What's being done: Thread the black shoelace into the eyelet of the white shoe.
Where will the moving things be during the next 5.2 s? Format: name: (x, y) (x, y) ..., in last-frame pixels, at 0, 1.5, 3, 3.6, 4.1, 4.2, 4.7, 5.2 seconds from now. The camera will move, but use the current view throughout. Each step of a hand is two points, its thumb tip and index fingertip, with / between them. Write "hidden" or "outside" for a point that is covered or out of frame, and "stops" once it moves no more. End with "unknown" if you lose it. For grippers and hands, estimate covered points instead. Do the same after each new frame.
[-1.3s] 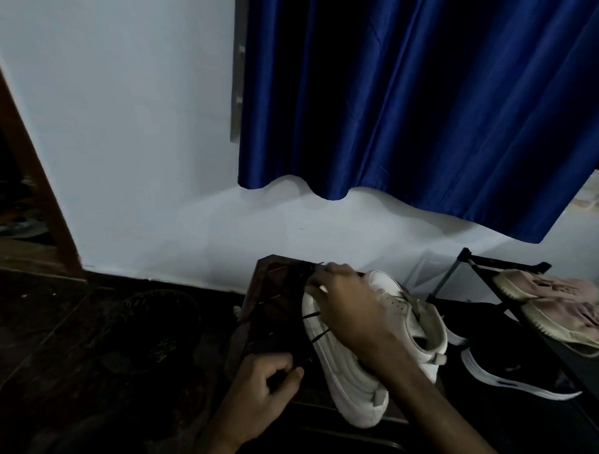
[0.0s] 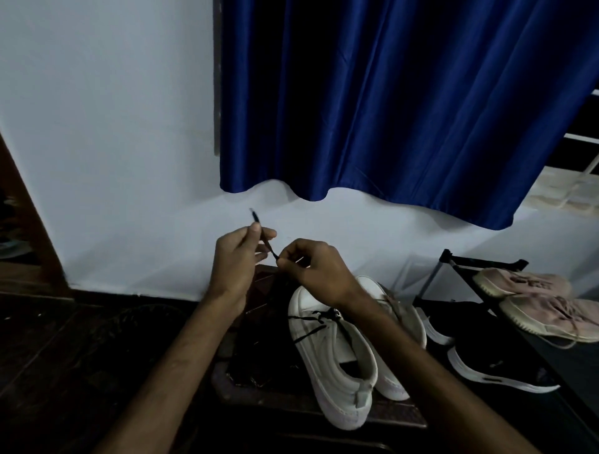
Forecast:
black shoelace: (314, 316) (346, 318) (339, 314) (334, 314) (338, 315) (334, 314) stops
left hand: (255, 223)/(275, 232) (350, 312)/(345, 311) (333, 334)/(337, 323) (331, 335)/(332, 323) (330, 335)/(332, 324) (331, 335)/(330, 324) (329, 333)/(324, 322) (329, 322)/(328, 323)
right hand: (280, 261)/(279, 264) (356, 323)/(355, 330) (337, 321)/(341, 324) (336, 322)/(339, 321) (334, 336)/(346, 334) (339, 334)/(337, 325) (338, 327)/(337, 321) (332, 321)/(335, 317)

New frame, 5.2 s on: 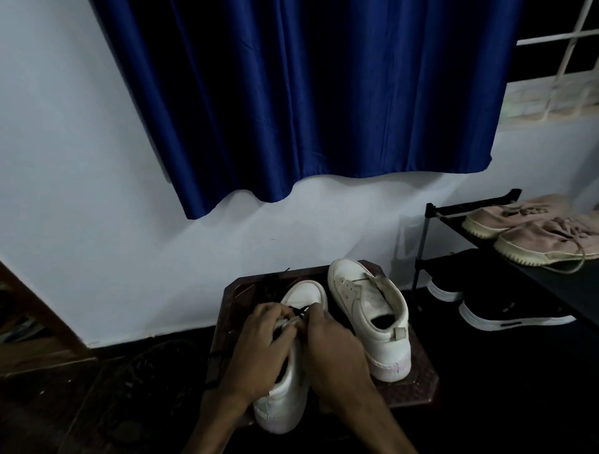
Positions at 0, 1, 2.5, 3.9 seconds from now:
black shoelace: (300, 312) (294, 314) (348, 296) (355, 299)
left hand: (296, 323)/(299, 324) (278, 316)/(273, 328) (283, 322)/(276, 324) (271, 325)/(285, 329)
right hand: (301, 320)/(305, 315) (300, 326)/(313, 337) (325, 241)/(315, 218) (279, 317)/(287, 309)

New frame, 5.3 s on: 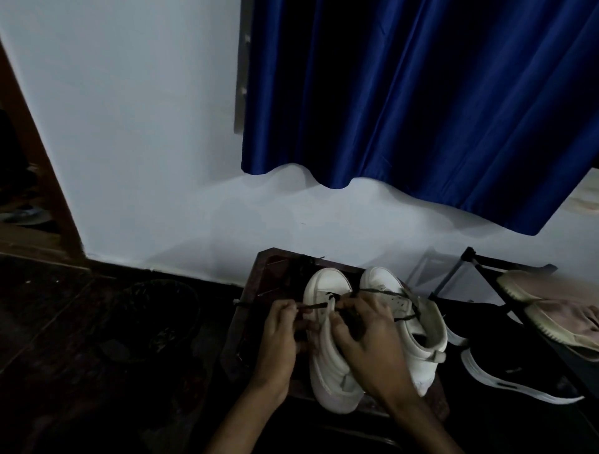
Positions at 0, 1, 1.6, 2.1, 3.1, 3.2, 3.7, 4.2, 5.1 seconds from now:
white sneaker: (332, 342) (331, 340) (334, 341) (333, 341) (341, 344) (349, 345) stops
black shoelace: (328, 301) (319, 311) (322, 313) (322, 313) (311, 302) (329, 306) (335, 317) (332, 312) (368, 310)
left hand: (291, 306)/(305, 307) (280, 307)/(267, 332) (280, 326)/(271, 322) (256, 321)/(258, 309) (186, 216)/(211, 217) (226, 218)/(244, 212) (333, 285)/(337, 304) (328, 277)/(328, 265) (365, 304)/(372, 300)
right hand: (332, 316)/(332, 307) (344, 326)/(347, 326) (343, 327)/(356, 321) (341, 324)/(356, 313) (351, 308)/(361, 312) (371, 301)/(373, 301) (344, 272)/(327, 261) (343, 278)/(330, 267) (371, 311)/(376, 324)

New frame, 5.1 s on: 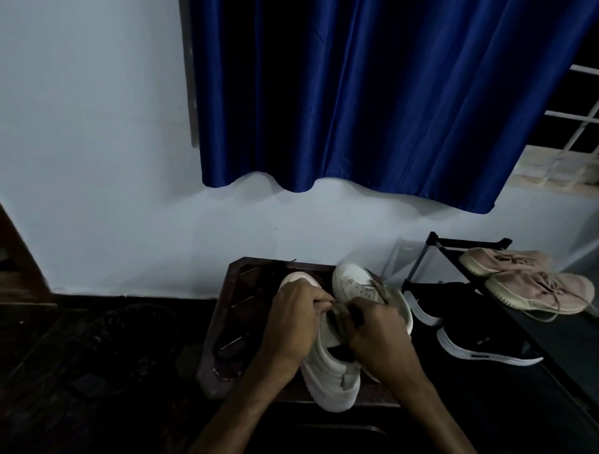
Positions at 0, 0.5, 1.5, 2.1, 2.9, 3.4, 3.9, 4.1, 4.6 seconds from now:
white sneaker: (321, 343) (323, 344) (299, 339) (319, 343) (338, 345) (327, 341) (327, 339) (324, 340) (308, 352)
black shoelace: (335, 306) (337, 303) (315, 302) (316, 316) (318, 311) (314, 303) (313, 304) stops
left hand: (332, 301)/(338, 297) (331, 307)/(336, 293) (300, 311)/(308, 293) (308, 315)/(303, 296) (317, 322)/(309, 303) (290, 309)/(301, 288) (290, 295)/(294, 281) (286, 297)/(284, 291) (276, 301)/(275, 326)
right hand: (338, 307)/(344, 319) (343, 311)/(344, 315) (306, 318)/(319, 320) (350, 367)/(350, 375) (322, 329)/(333, 326) (318, 318)/(321, 318) (318, 334)/(326, 333) (319, 325)/(324, 325) (320, 326)/(326, 337)

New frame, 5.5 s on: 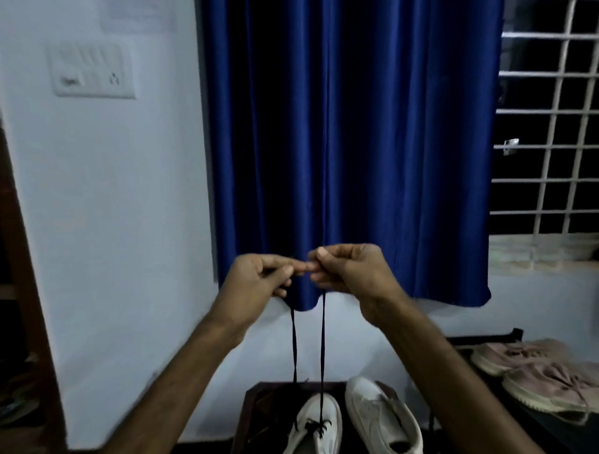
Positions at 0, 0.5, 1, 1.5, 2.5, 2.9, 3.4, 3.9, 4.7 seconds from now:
white sneaker: (314, 435) (314, 435) (314, 435) (314, 435) (314, 435) (314, 435) outside outside outside
black shoelace: (322, 356) (316, 334) (315, 341) (307, 361) (312, 397) (310, 392) (321, 402) (307, 428) (314, 416)
left hand: (290, 269)/(306, 263) (306, 248)/(287, 214) (312, 253)/(313, 249) (309, 321)/(315, 340) (317, 368)/(327, 379) (303, 379)/(309, 375) outside/(309, 444) (298, 434)/(290, 451) (299, 432)/(310, 428)
right hand: (320, 252)/(311, 257) (307, 239)/(299, 242) (312, 237)/(304, 240) (355, 295)/(351, 278) (314, 358)/(303, 345) (296, 377)/(302, 392) (317, 370)/(319, 394) (298, 410)/(295, 431) (313, 448)/(314, 444)

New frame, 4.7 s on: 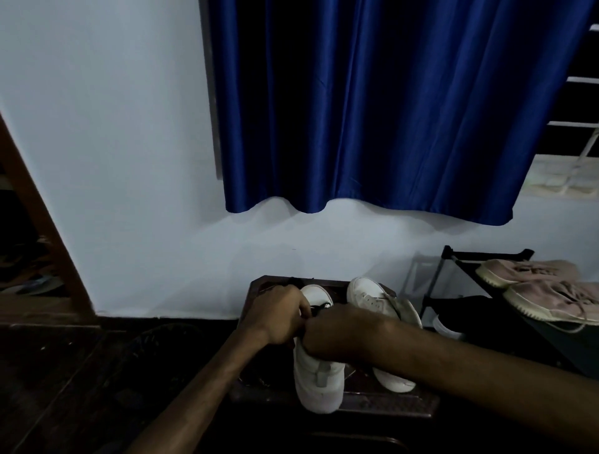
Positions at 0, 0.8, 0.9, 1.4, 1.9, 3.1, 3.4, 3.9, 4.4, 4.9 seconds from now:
white sneaker: (318, 350) (303, 353) (303, 354) (306, 358) (308, 360) (302, 354) (300, 356) (304, 355) (316, 324) (303, 302)
black shoelace: (318, 309) (317, 316) (317, 314) (313, 324) (316, 317) (322, 321) (318, 312) stops
bundled black shoelace: hidden hidden hidden hidden hidden hidden hidden hidden (290, 286) (282, 253)
left hand: (303, 320)/(314, 318) (303, 321)/(314, 321) (299, 321)/(313, 322) (306, 326)/(308, 332) (303, 324)/(309, 333) (310, 328)/(311, 335) (300, 322)/(306, 333) (308, 323)/(313, 323) (285, 308)/(296, 285) (271, 264)/(271, 259)
right hand: (317, 334)/(317, 331) (350, 349)/(344, 350) (340, 343)/(338, 347) (336, 344)/(323, 341) (333, 350)/(328, 353) (326, 345)/(346, 342) (293, 340)/(297, 321) (317, 334)/(318, 328) (301, 380)/(319, 364) (281, 343)/(293, 338)

